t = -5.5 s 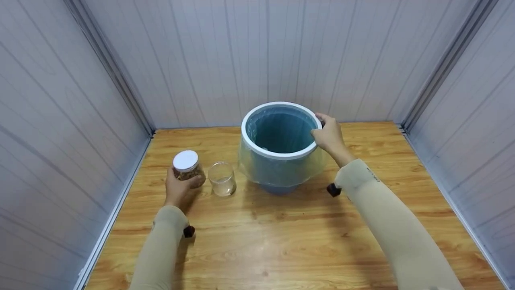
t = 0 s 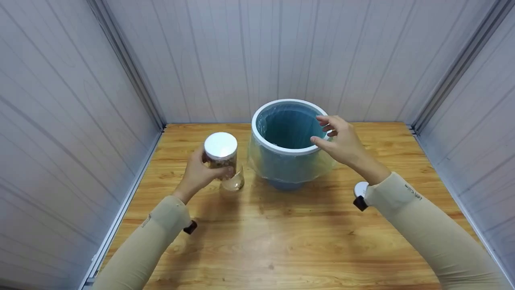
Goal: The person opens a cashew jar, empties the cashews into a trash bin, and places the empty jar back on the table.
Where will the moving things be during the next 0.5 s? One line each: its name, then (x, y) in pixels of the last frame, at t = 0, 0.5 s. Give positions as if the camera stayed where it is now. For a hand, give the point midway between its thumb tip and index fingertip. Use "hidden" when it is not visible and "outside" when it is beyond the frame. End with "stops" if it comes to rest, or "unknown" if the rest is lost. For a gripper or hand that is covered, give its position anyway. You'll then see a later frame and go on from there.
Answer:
plain white jar lid: (220, 145) (230, 148)

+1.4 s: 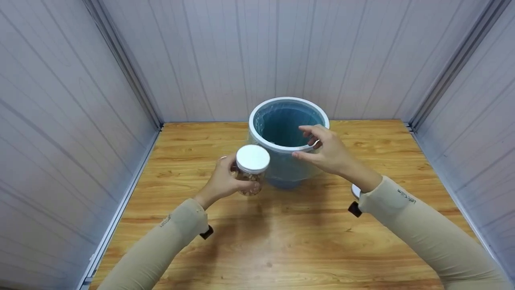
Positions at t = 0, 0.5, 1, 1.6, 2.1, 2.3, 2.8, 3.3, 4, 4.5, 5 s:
clear jar of cashews: (251, 176) (259, 180) (267, 182) (273, 182) (275, 184) (276, 183) (280, 175) (284, 176) (285, 176) (285, 178) (282, 174)
plain white jar lid: (253, 157) (264, 162) (274, 165) (284, 167) (286, 168) (287, 168) (294, 159) stops
left hand: (253, 166) (263, 172) (271, 175) (278, 178) (280, 178) (281, 178) (287, 174) (290, 175) (290, 175) (290, 179) (287, 175)
right hand: (294, 141) (286, 151) (278, 164) (275, 168) (275, 168) (275, 167) (283, 158) (286, 156) (287, 159) (286, 161) (288, 157)

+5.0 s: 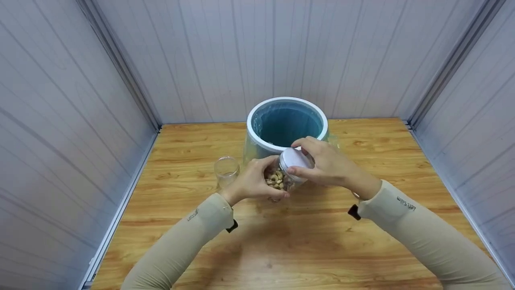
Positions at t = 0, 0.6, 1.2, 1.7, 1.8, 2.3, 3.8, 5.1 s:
plain white jar lid: (295, 163) (296, 171) (295, 176) stops
left hand: (287, 176) (283, 182) (282, 185) stops
right hand: (287, 158) (288, 168) (288, 178) (285, 168) stops

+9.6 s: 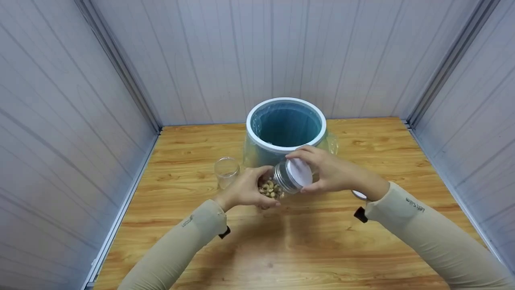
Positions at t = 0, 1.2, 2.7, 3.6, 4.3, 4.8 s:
plain white jar lid: (299, 172) (313, 157) (337, 138) (344, 143) (343, 152) (341, 158)
right hand: (291, 173) (304, 156) (328, 138) (335, 141) (334, 151) (333, 157)

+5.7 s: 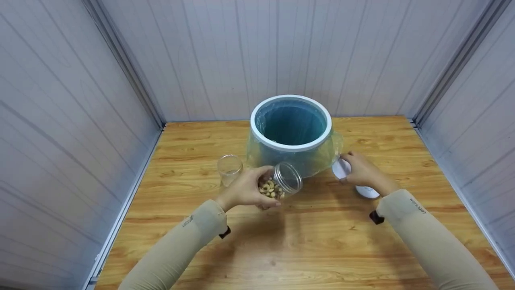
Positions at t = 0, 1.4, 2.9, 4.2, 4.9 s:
clear jar of cashews: (276, 184) (276, 185) (272, 181) (262, 170) (256, 163)
plain white jar lid: (342, 169) (339, 180) (338, 185) stops
left hand: (276, 187) (276, 189) (273, 184) (263, 174) (258, 168)
right hand: (336, 167) (332, 179) (331, 184) (344, 156) (345, 136)

